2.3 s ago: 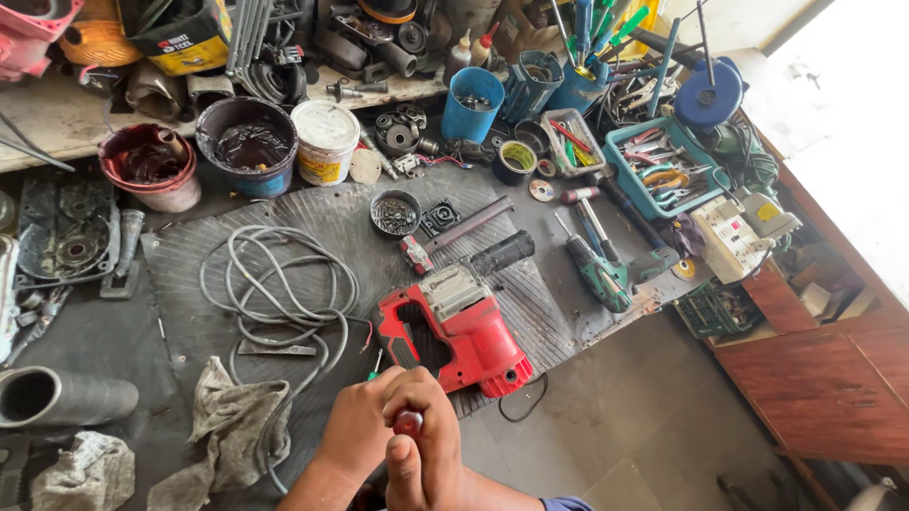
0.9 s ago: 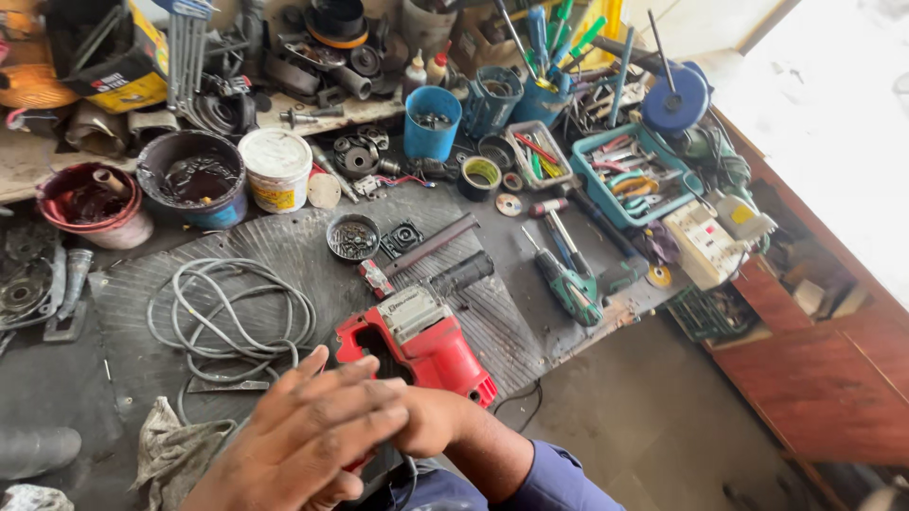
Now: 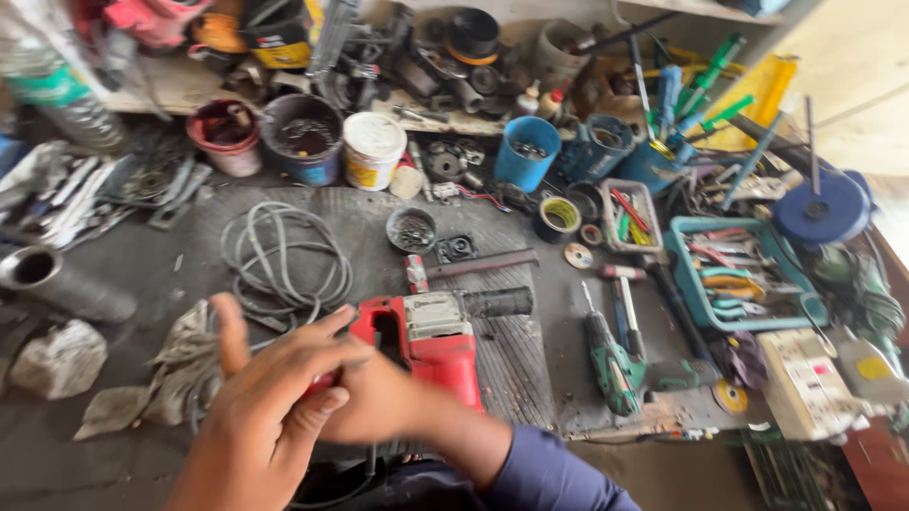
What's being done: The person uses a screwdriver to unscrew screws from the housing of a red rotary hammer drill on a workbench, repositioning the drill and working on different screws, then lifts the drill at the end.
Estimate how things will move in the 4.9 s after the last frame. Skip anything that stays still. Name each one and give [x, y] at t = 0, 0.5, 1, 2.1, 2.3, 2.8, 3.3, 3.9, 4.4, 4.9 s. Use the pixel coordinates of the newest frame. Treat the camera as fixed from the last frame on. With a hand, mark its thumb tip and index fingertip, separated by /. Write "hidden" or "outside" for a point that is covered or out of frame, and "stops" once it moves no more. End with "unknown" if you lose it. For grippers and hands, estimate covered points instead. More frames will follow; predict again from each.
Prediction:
red-handled screwdriver: [321, 380] [349, 374] [318, 382] hidden hidden hidden hidden [340, 357] [331, 363] [350, 367]
left hand: [337, 387]/[348, 360] [344, 381]/[367, 354] [329, 379]/[348, 375] [329, 389]/[319, 366] [307, 418]/[323, 374] [366, 395]/[312, 362] [365, 395]/[341, 372] [321, 384]/[354, 340] [319, 392]/[346, 349] [328, 398]/[357, 337]
right hand: [281, 422]/[270, 380] [307, 426]/[288, 391] [305, 417]/[272, 375] [294, 428]/[303, 402] [325, 414]/[307, 384] [287, 436]/[264, 395] [309, 436]/[270, 392] [333, 386]/[319, 347] [333, 382]/[321, 364] [317, 413]/[302, 391]

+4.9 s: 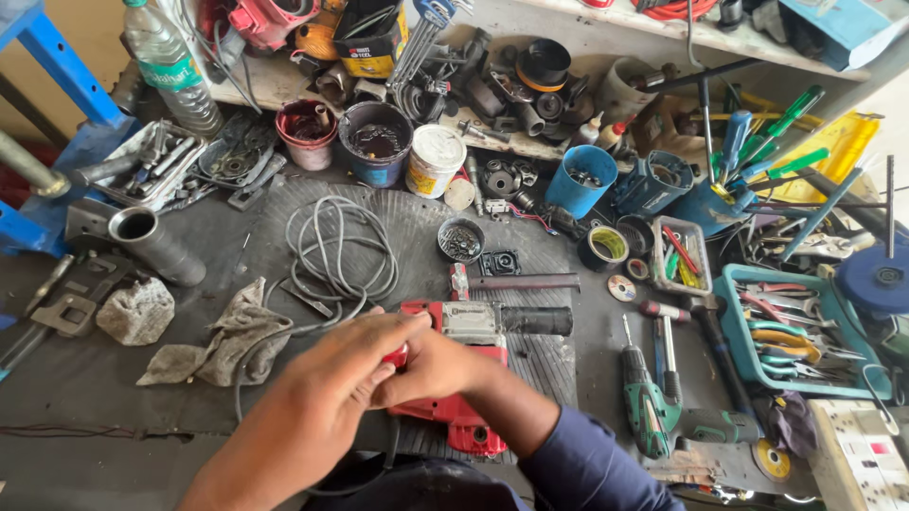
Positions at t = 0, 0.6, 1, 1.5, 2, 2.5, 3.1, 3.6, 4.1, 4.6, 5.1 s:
red-handled screwdriver: [395, 356] [377, 361] [396, 388] [400, 369] [401, 359] [416, 356] [448, 358] [447, 378] [372, 393] [546, 250] [589, 233]
left hand: [375, 379]/[412, 326] [362, 368]/[380, 323] [363, 383]/[415, 347] [383, 384]/[395, 321] [392, 375]/[385, 329] [369, 380]/[421, 329] [421, 388]/[444, 315] [398, 393]/[402, 380] [384, 404]/[391, 394] [398, 388]/[390, 373] [447, 242]/[448, 233]
right hand: [355, 397]/[344, 373] [361, 394]/[367, 358] [363, 404]/[374, 360] [374, 391]/[392, 348] [390, 387]/[402, 366] [415, 386]/[409, 378] [417, 391]/[420, 376] [404, 391]/[411, 376] [390, 395]/[383, 371] [502, 296]/[503, 278] [546, 244]/[531, 236]

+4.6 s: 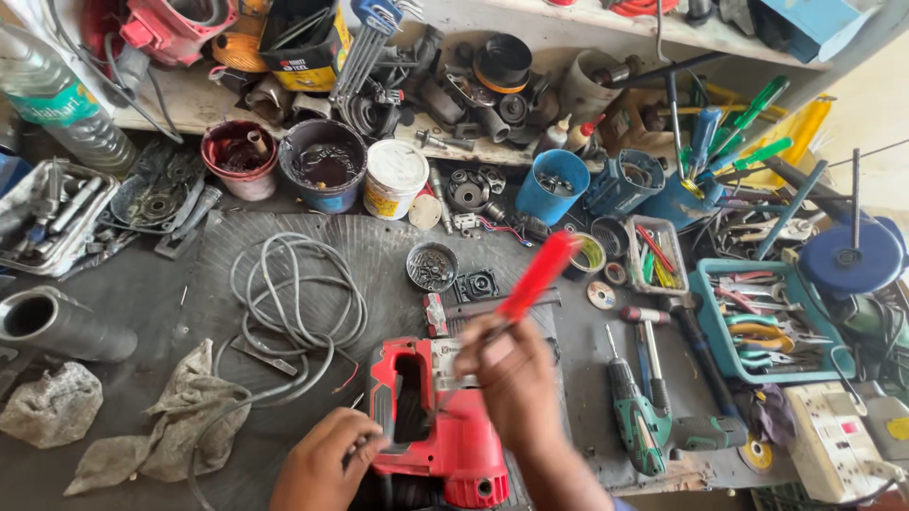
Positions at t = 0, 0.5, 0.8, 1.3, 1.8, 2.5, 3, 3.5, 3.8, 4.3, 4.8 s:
red-handled screwdriver: [531, 287] [578, 271] [471, 266] [421, 263] [403, 287] [394, 306] [409, 267] hidden hidden hidden hidden
red rotary hammer drill: [452, 412] [452, 412] [452, 412] [452, 412] [437, 418] [443, 426] [441, 386] stops
left hand: [381, 442]/[370, 425] [419, 279]/[418, 266] [409, 352]/[415, 336] [391, 337]/[392, 321] [407, 381]/[374, 325] [411, 384]/[391, 353] [367, 301]/[389, 258] [414, 294]/[416, 256] [408, 297]/[400, 284] [432, 288]/[403, 277] [409, 253]/[400, 250]
right hand: [489, 345]/[486, 321] [532, 286]/[515, 277] [435, 260]/[439, 263] [382, 265]/[393, 271] [428, 285]/[398, 296] [341, 314]/[366, 307] [379, 320]/[406, 299] [365, 366]/[402, 304] [382, 340]/[361, 299] [343, 363]/[340, 326] [364, 307]/[388, 259]

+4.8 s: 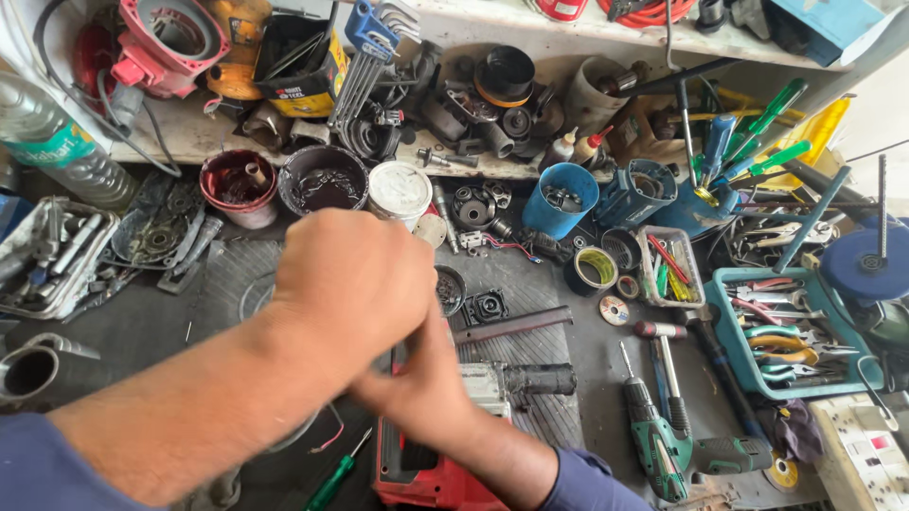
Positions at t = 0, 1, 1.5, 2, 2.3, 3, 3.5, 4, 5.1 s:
red-handled screwdriver: hidden hidden hidden [438, 355] [427, 323] [398, 319] [420, 324] [443, 325] [466, 326]
left hand: [415, 295]/[405, 293] [479, 352]/[470, 335] [447, 337]/[466, 283] [447, 363]/[473, 315] [435, 348]/[457, 292] [444, 327]/[407, 290] [399, 383]/[393, 356] [402, 389]/[392, 362] [424, 360]/[428, 348]
right hand: [370, 348]/[393, 296] [384, 384]/[371, 326] [395, 347]/[408, 321] [405, 364]/[412, 345] [409, 356]/[403, 331] [394, 373]/[394, 337] [392, 373]/[392, 342] [417, 360]/[415, 344] [444, 354]/[443, 340]

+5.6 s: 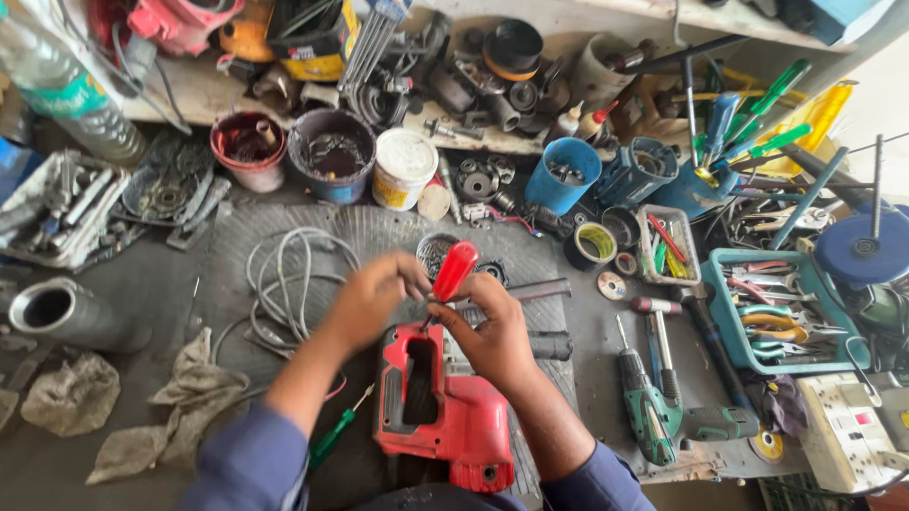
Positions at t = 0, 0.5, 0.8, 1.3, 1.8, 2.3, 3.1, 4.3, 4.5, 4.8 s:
red-handled screwdriver: [452, 275] [451, 294] [433, 291] [465, 294] [469, 282] [472, 269] hidden hidden [456, 270] hidden
red rotary hammer drill: [454, 405] [454, 405] [438, 404] [443, 392] [455, 394] [463, 396] [472, 376] stops
left hand: [403, 284]/[420, 271] [430, 333]/[429, 313] [416, 347]/[416, 299] [419, 347]/[420, 306] [422, 348]/[421, 298] [419, 345]/[416, 283] [451, 304]/[490, 265] [484, 271]/[492, 251] [495, 276]/[497, 247] [476, 250]/[488, 228]
right hand: [432, 309]/[447, 295] [466, 275]/[444, 255] [460, 286]/[443, 277] [501, 259]/[475, 270] [448, 247]/[443, 300] [477, 242]/[462, 263] [468, 304]/[427, 268] [409, 310]/[418, 264] [405, 294]/[419, 260] [420, 276]/[426, 251]

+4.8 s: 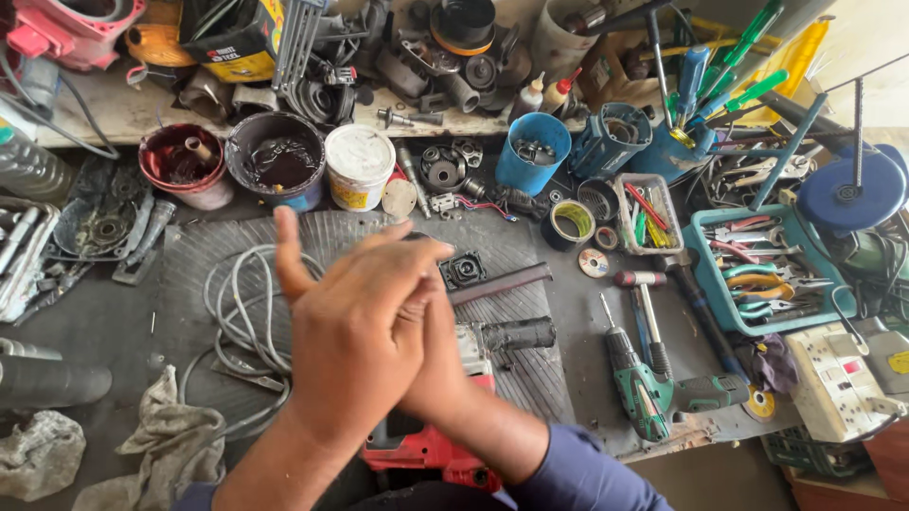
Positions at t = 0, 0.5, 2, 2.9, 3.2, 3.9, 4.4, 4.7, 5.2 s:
red-handled screwdriver: hidden hidden [380, 277] [407, 292] [413, 288] [405, 309] [378, 295] [425, 276] [427, 286]
left hand: [430, 270]/[439, 246] [427, 284]/[433, 250] [410, 270]/[401, 233] [425, 302]/[430, 236] [441, 325]/[443, 253] [427, 303]/[422, 258] [433, 311]/[402, 252] [417, 321]/[411, 269] [430, 321]/[425, 301]
right hand: [382, 293]/[386, 264] [384, 327]/[396, 278] [394, 324]/[403, 313] [399, 329]/[409, 318] [403, 328]/[409, 320] [392, 330]/[402, 324] [399, 336]/[398, 327] [412, 330]/[404, 317] [407, 336]/[403, 322]

